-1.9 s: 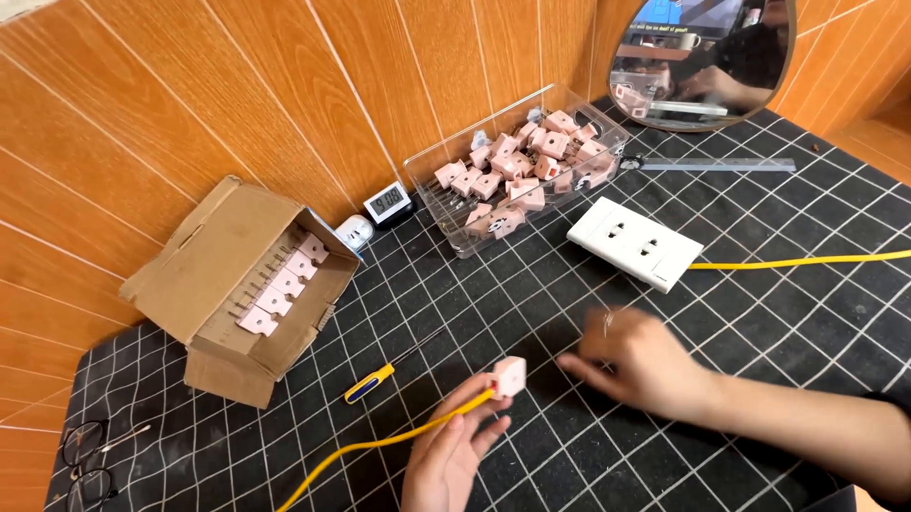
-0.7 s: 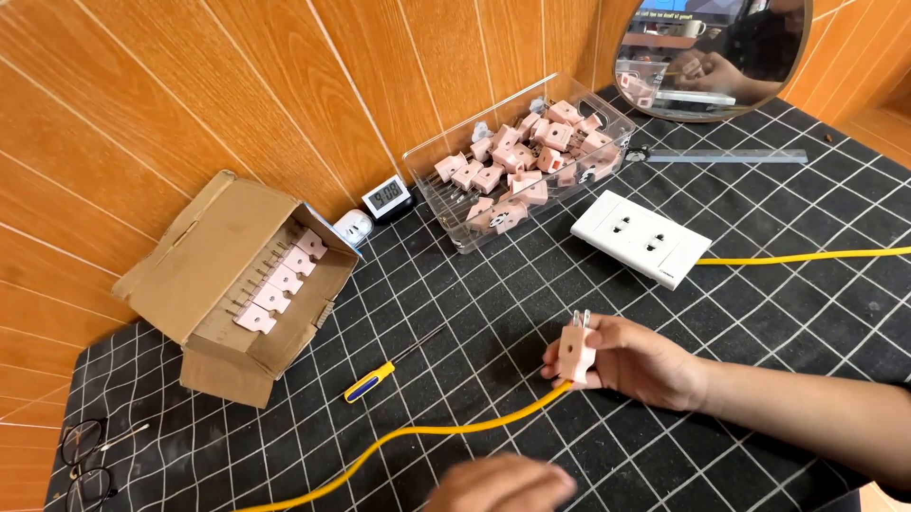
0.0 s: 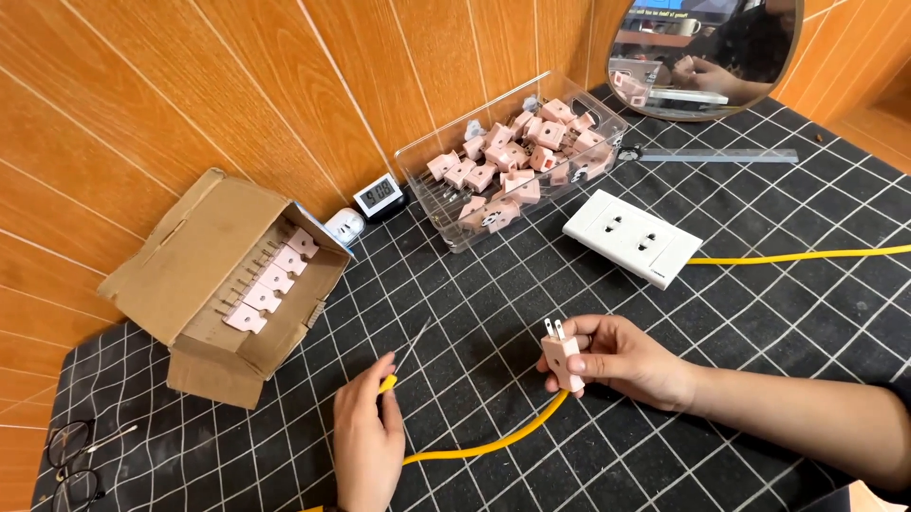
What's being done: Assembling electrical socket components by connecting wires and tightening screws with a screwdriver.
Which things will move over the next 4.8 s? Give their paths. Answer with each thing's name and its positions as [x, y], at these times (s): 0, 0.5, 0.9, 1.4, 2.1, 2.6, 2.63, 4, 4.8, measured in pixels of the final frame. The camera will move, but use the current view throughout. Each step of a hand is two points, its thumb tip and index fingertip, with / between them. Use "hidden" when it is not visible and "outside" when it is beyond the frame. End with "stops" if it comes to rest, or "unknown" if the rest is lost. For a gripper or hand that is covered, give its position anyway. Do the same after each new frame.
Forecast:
yellow-handled screwdriver: [390, 380] [436, 416] [469, 417] [485, 422] [468, 418] [467, 412] [470, 411] [461, 417] [462, 418]
yellow cable: [448, 455] [464, 439] [375, 455] [397, 446] [371, 455] [375, 453] [379, 449] [365, 465] [364, 464]
pink plug housing half: [558, 363] [561, 350] [558, 341] [552, 355] [545, 362] [545, 358] [546, 354] [544, 371] [545, 374]
pink plug housing half: [572, 358] hidden hidden hidden [556, 360] [556, 355] [558, 351] [556, 369] [556, 371]
left hand: [390, 397]/[392, 355] [454, 426]/[437, 404] [472, 427]/[467, 405] [483, 432]/[482, 416] [451, 423]/[464, 405] [469, 428]/[469, 393] [469, 428]/[472, 395] [447, 421]/[442, 383] [455, 425]/[457, 395]
right hand: [569, 364]/[552, 353] [570, 342]/[534, 336] [573, 337]/[532, 319] [568, 354]/[527, 333] [565, 379]/[539, 333] [565, 374]/[539, 329] [565, 374]/[540, 328] [561, 388]/[537, 345] [560, 392]/[538, 348]

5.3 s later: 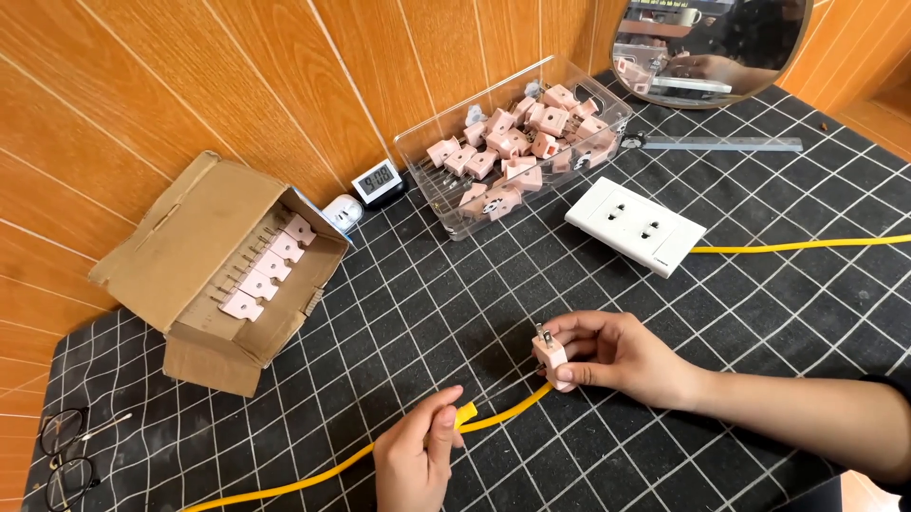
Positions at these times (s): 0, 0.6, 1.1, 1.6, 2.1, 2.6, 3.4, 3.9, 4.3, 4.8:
yellow-handled screwdriver: [467, 412] [465, 401] [467, 407] [470, 408] [463, 412] [463, 407] [515, 452] [496, 437] stops
yellow cable: [367, 449] [373, 443] [366, 451] [369, 448] [361, 450] [372, 447] [407, 453] [396, 458] stops
pink plug housing half: [547, 360] [546, 353] [547, 361] [549, 358] [560, 357] [561, 360] [562, 341] [603, 286] [608, 285] [614, 285]
pink plug housing half: [558, 357] [557, 350] [560, 358] [563, 357] [580, 356] [580, 360] [586, 356] [583, 283] stops
left hand: [449, 413]/[457, 390] [464, 411]/[469, 382] [454, 412]/[458, 387] [457, 411]/[460, 390] [448, 411]/[456, 401] [475, 410]/[460, 379] [499, 452]/[524, 421] [495, 441]/[505, 404] stops
right hand: [560, 377]/[540, 334] [559, 369]/[541, 327] [558, 379]/[539, 342] [557, 374]/[545, 343] [560, 358]/[541, 328] [559, 354]/[549, 355] [561, 340]/[552, 332] [577, 294]/[567, 265] [579, 294]/[563, 261] [546, 376]/[516, 319]

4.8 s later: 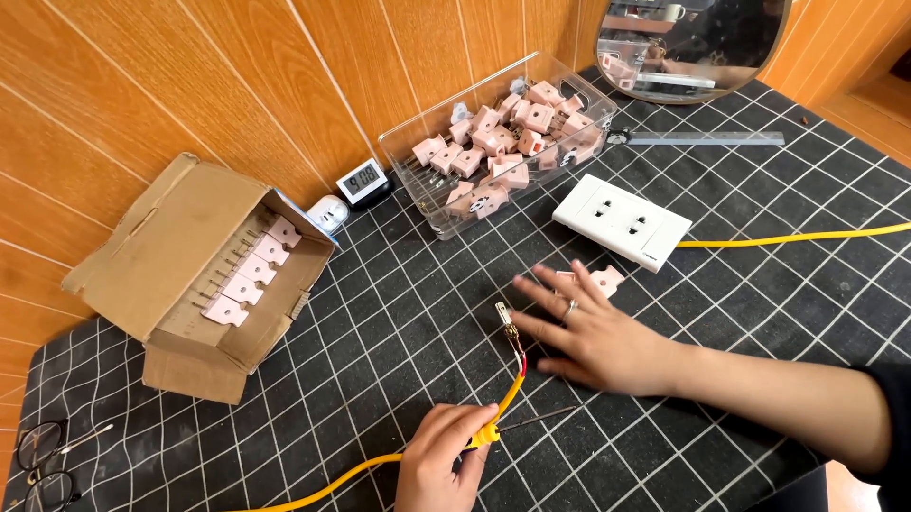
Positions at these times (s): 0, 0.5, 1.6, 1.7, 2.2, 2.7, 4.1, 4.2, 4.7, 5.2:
yellow-handled screwdriver: [487, 435] [494, 435] [466, 413] [467, 411] [462, 405] [470, 415] [502, 452] [500, 452] [482, 443] [482, 446]
yellow cable: [386, 458] [391, 452] [363, 458] [356, 461] [356, 461] [367, 456] [387, 450] [384, 451] [376, 453] [374, 455]
metal plug prong: hidden [515, 322] [550, 339] [550, 339] [550, 346] [549, 352] [549, 340] [547, 341] [545, 323] [556, 295]
metal plug prong: [507, 321] [508, 323] [527, 331] [529, 332] [534, 339] [538, 341] [530, 337] [530, 338] [495, 320] [495, 320]
left hand: [487, 436]/[494, 401] [477, 434]/[502, 402] [469, 426]/[462, 398] [475, 422]/[465, 392] [466, 413]/[459, 390] [457, 426]/[467, 400] [505, 429]/[494, 427] [502, 427]/[494, 427] [490, 416]/[481, 417] [490, 419]/[483, 419]
right hand: [537, 372]/[506, 315] [546, 333]/[521, 339] [553, 340]/[542, 336] [553, 339]/[541, 339] [555, 349]/[545, 349] [553, 358]/[546, 356] [549, 342]/[545, 338] [550, 340]/[546, 340] [550, 321]/[548, 328] [563, 291]/[555, 305]

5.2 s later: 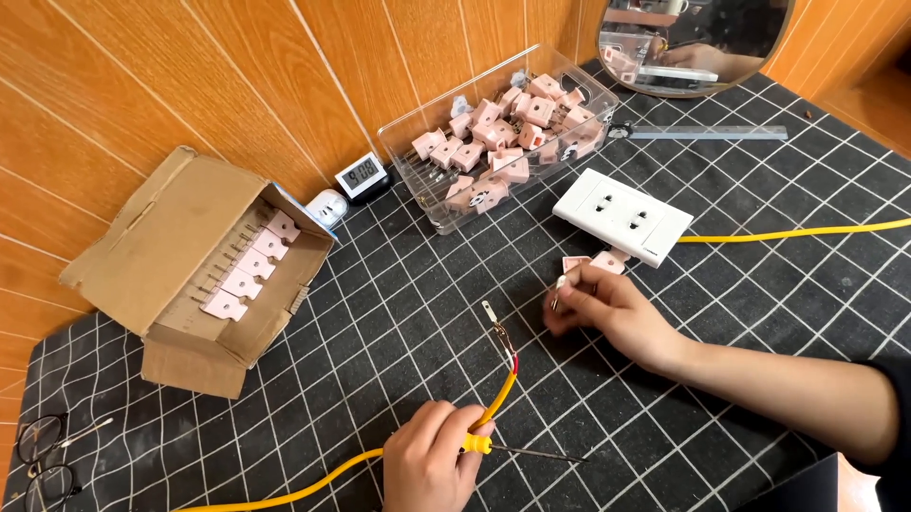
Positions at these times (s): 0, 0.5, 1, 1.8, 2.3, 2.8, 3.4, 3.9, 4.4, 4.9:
yellow-handled screwdriver: [480, 445] [495, 459] [504, 471] [460, 400] [467, 412] [460, 410] [460, 403] [496, 451] [492, 446] [490, 445]
yellow cable: [372, 454] [385, 457] [389, 465] [352, 468] [364, 459] [360, 458] [359, 455] [376, 445] [377, 441] [375, 438]
metal plug prong: [557, 293] [498, 320] stops
metal plug prong: [494, 319] [527, 334] [545, 348] [545, 340] [546, 350] [546, 357] [546, 348] [549, 341] [550, 329] [547, 333]
left hand: [488, 418]/[481, 418] [502, 434]/[498, 427] [509, 440]/[505, 441] [457, 402]/[458, 381] [457, 427]/[462, 399] [456, 415]/[452, 388] [467, 410]/[462, 384] [493, 425]/[486, 421] [486, 418]/[483, 418] [484, 417]/[483, 413]
right hand: [564, 289]/[555, 303] [547, 335]/[519, 326] [547, 350]/[542, 354] [548, 339]/[542, 339] [550, 354]/[545, 350] [548, 357]/[543, 354] [548, 347]/[543, 346] [548, 338]/[543, 343] [549, 332]/[552, 335] [553, 318]/[551, 326]

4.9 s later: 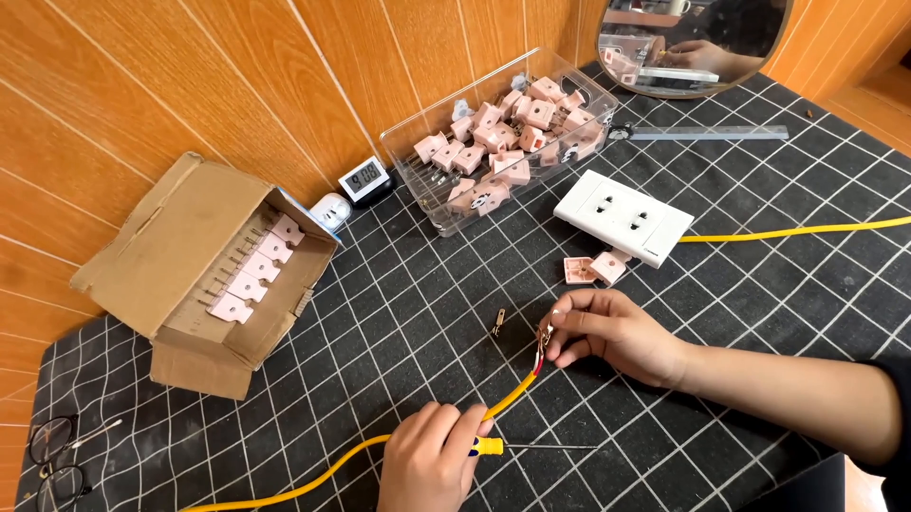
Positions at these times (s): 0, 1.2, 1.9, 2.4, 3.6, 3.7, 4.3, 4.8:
yellow-handled screwdriver: [491, 447] [528, 504] [501, 495] [498, 491] [466, 477] [463, 473] [484, 486] [483, 469]
yellow cable: [376, 439] [312, 361] stops
pink plug housing half: [609, 266] [609, 266] hidden hidden [531, 393] [530, 407] [529, 415] [529, 414]
metal plug prong: [547, 334] [551, 463] [526, 443] [526, 443] [499, 412] [494, 407] [514, 421] [510, 416]
left hand: [485, 419]/[484, 414] [538, 450]/[543, 440] [481, 441]/[515, 434] [467, 447]/[509, 430] [483, 421]/[488, 405] [477, 417]/[482, 401] [489, 430]/[501, 412] [496, 426]/[488, 401]
right hand: [553, 320]/[552, 327] [559, 455]/[534, 450] [580, 305]/[573, 253] [587, 295]/[573, 252] [512, 420]/[520, 427] [517, 437]/[518, 432] [515, 448]/[525, 446] [512, 435]/[530, 447]

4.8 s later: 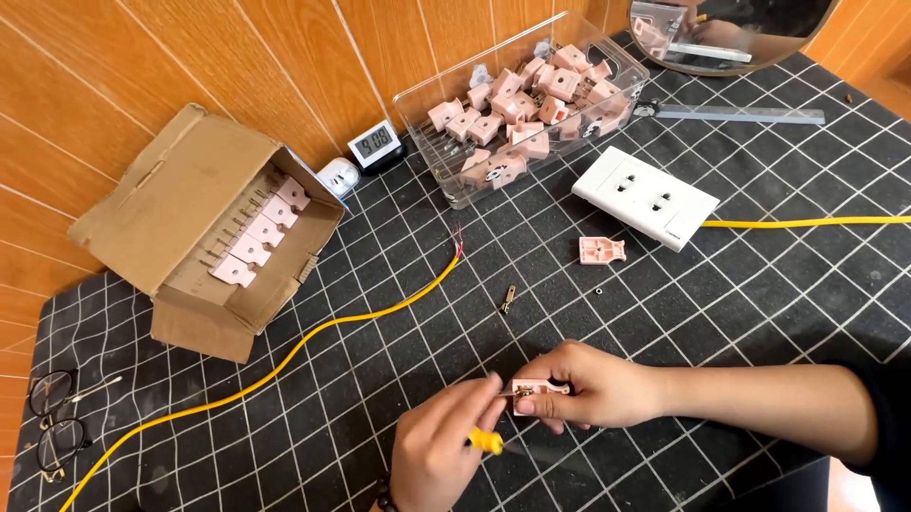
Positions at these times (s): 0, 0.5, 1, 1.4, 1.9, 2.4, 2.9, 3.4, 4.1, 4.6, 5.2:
yellow-handled screwdriver: [488, 442] [448, 364] [463, 379] [468, 388] [469, 386] [473, 379] [477, 380] [471, 380] [440, 366] [427, 399] [475, 418]
pink plug housing half: [538, 391] [553, 316] [552, 314] [552, 313] [551, 315] [548, 317] [545, 317] [546, 317] [529, 340] [529, 344] [545, 303]
metal plug prong: [508, 299] [508, 299] [508, 299] [508, 299] [508, 299] [508, 299] [508, 299] [508, 299] hidden hidden [499, 369]
metal plug prong: [517, 393] [532, 310] [530, 308] [530, 309] [528, 308] [526, 308] [523, 311] [525, 311] [507, 341] [506, 345] [536, 294]
left hand: [502, 401]/[496, 376] [457, 385]/[441, 385] [466, 393]/[463, 370] [466, 398]/[467, 378] [478, 403]/[461, 353] [474, 393]/[469, 373] [486, 401]/[476, 369] [479, 394]/[468, 360] [453, 375]/[449, 353] [453, 376]/[435, 409] [459, 407]/[500, 367]
right hand: [519, 411]/[536, 424] [530, 325]/[527, 333] [529, 322]/[517, 315] [531, 322]/[519, 314] [530, 323]/[518, 310] [530, 325]/[531, 329] [528, 325]/[553, 338] [529, 324]/[540, 335] [515, 358]/[519, 347] [515, 363]/[529, 357] [532, 305]/[526, 330]

